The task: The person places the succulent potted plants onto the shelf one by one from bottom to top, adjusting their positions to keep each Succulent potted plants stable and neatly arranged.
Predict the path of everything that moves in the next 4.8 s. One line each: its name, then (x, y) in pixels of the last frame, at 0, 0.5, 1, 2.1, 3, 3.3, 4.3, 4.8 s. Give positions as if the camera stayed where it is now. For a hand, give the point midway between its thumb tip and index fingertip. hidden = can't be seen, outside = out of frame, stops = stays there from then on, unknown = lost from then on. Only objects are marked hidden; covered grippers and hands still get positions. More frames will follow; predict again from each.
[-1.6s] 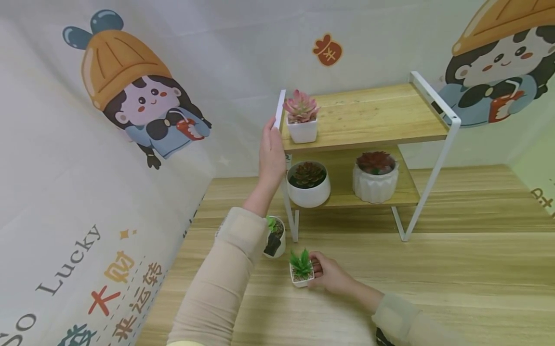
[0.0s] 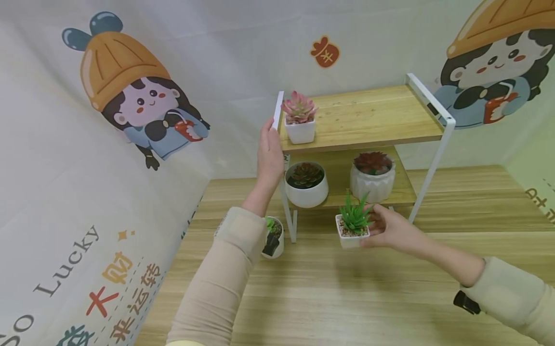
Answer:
spiky green succulent in square white pot: (353, 226) (368, 187) (371, 150) (352, 109) stops
right hand: (347, 223) (361, 190) (362, 158) (348, 118) (347, 119) (347, 118) (371, 113) (321, 208)

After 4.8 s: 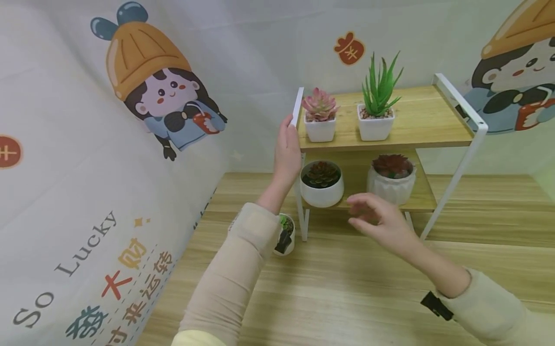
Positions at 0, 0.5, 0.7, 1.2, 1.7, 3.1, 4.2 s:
right hand: (337, 209) (301, 231) (291, 235) (282, 234) (277, 228) (276, 227) (277, 234)

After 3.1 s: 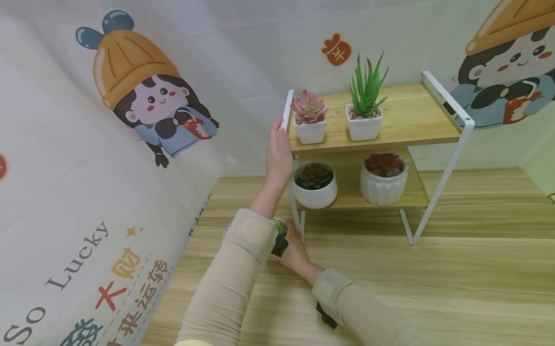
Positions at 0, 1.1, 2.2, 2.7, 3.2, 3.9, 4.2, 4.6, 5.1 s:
green rosette succulent in round white pot: (279, 232) (284, 243) (325, 262) (365, 240) (400, 215) (429, 148) (432, 120) (434, 95) (435, 93)
right hand: (272, 230) (273, 237) (318, 253) (357, 231) (393, 202) (424, 136) (424, 110) (426, 85) (425, 86)

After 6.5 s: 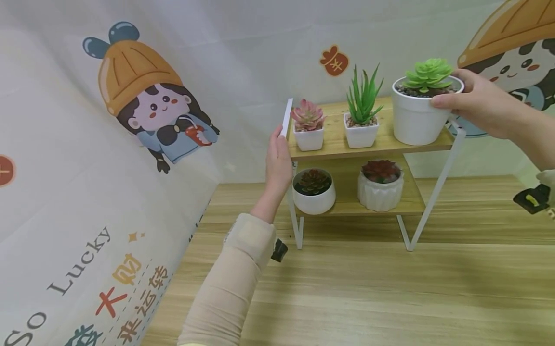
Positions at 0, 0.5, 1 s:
right hand: (416, 92) (439, 86) unknown

